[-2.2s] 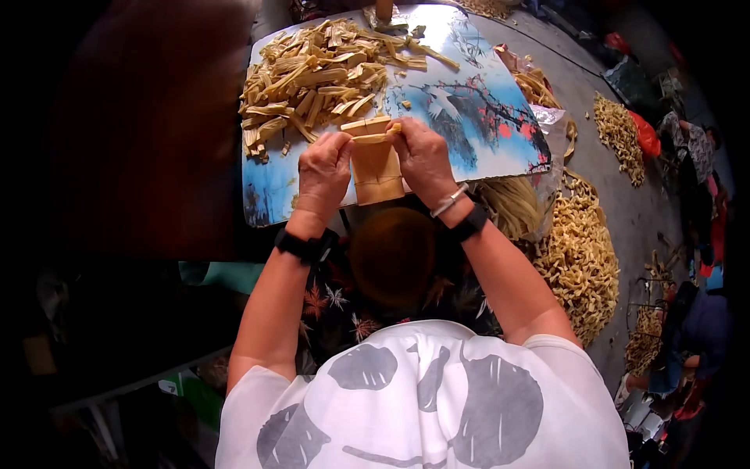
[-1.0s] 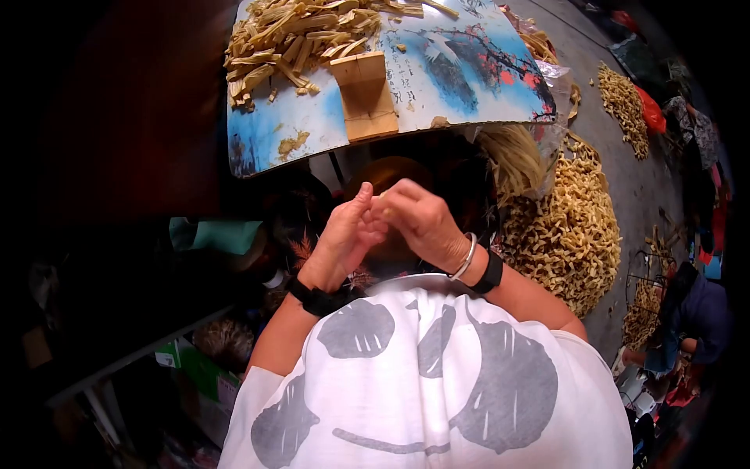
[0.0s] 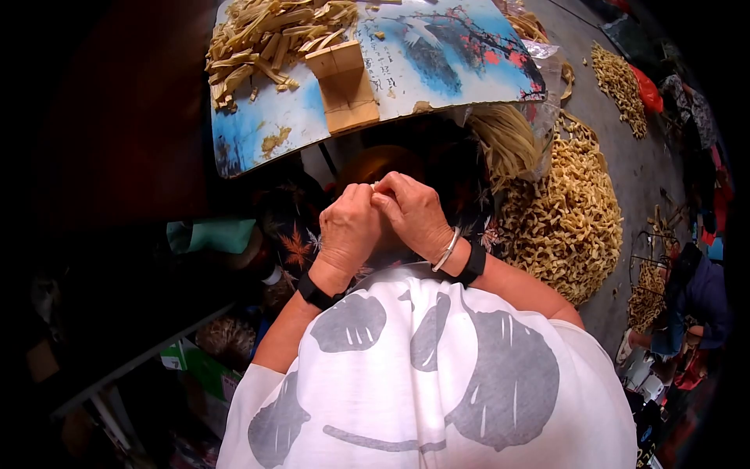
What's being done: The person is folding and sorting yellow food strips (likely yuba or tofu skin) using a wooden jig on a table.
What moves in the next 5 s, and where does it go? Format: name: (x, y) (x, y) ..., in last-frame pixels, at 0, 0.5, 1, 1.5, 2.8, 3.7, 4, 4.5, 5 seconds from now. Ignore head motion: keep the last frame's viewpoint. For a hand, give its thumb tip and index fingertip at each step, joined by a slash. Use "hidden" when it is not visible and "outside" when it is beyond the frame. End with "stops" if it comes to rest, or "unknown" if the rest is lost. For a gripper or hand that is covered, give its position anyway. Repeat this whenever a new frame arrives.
short yellow tofu skin strip: (375, 186) (371, 199) (377, 201) (379, 198) (379, 200) (377, 210) (380, 213) (382, 216) (376, 209)
right hand: (379, 195)/(386, 190) (380, 200)/(382, 189) (379, 201)/(380, 197) (383, 194)/(380, 198) (388, 195)/(380, 198) (380, 219)/(375, 199) (383, 219)/(382, 204) (384, 221)/(383, 213) (391, 210)/(397, 199)

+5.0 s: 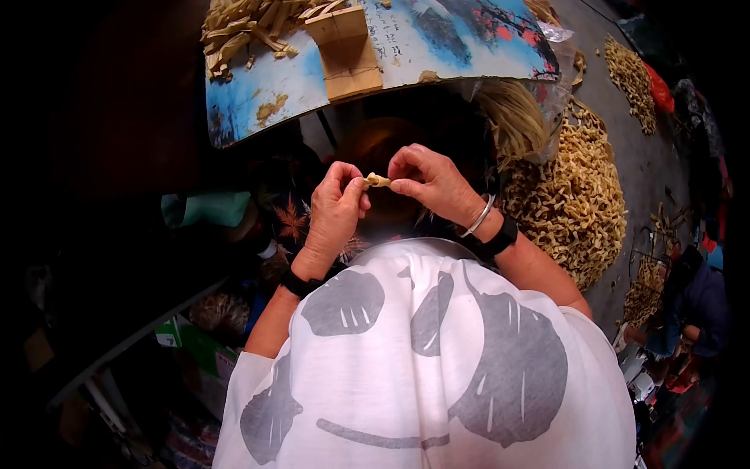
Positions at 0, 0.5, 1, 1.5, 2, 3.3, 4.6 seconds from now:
short yellow tofu skin strip: (376, 181) (373, 183) (368, 164) (369, 162) (381, 173) (365, 170) (356, 185)
left hand: (364, 178)/(364, 179) (365, 176)/(366, 173) (349, 163)/(351, 151) (375, 175)/(384, 166) (378, 185)/(376, 189) (364, 183)/(372, 188) (346, 193)/(351, 191)
right hand: (393, 182)/(399, 171) (378, 184)/(383, 177) (387, 173)/(383, 171) (377, 169)/(379, 160) (381, 162)/(384, 165) (365, 188)/(369, 168) (364, 184)/(354, 183)

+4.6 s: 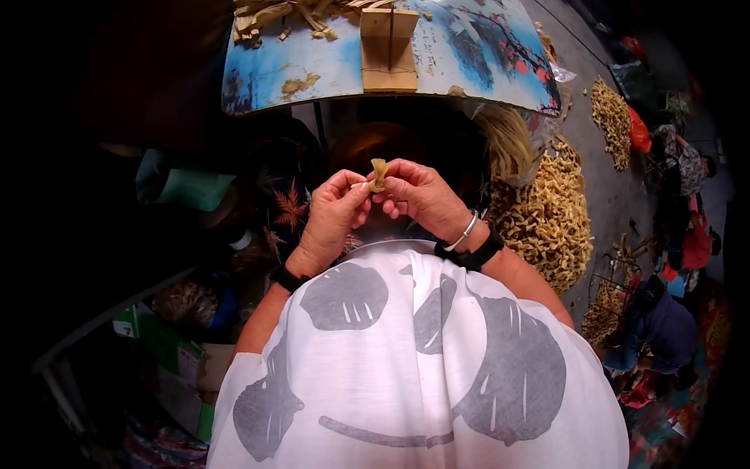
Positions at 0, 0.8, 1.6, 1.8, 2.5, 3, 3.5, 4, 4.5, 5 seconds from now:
long yellow tofu skin strip: hidden hidden hidden hidden (575, 152) (645, 184) (650, 292) (674, 274) hidden (642, 242)
left hand: (366, 184)/(370, 184) (354, 180)/(367, 179) (379, 177)/(384, 178) (383, 180)/(388, 181) (401, 177)/(404, 180) (479, 153)/(485, 140) (562, 189)/(584, 156) (619, 178)/(609, 175) unknown
right hand: (387, 178)/(374, 176) (384, 181)/(379, 182) (524, 158)/(527, 156) (518, 153)/(522, 151) (586, 153)/(587, 158) (668, 198)/(675, 193) (698, 370)/(706, 364) (700, 343)/(709, 328) unknown

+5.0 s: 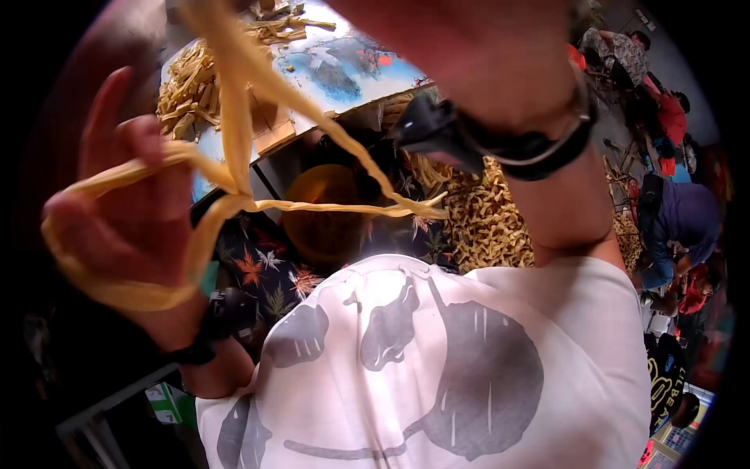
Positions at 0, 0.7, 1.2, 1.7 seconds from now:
long yellow tofu skin strip: (234, 141) (321, 204) (346, 200) (337, 229)
left hand: (46, 214)/(142, 89) (294, 192)/(293, 193) (325, 212)/(330, 221) (331, 209)/(337, 211)

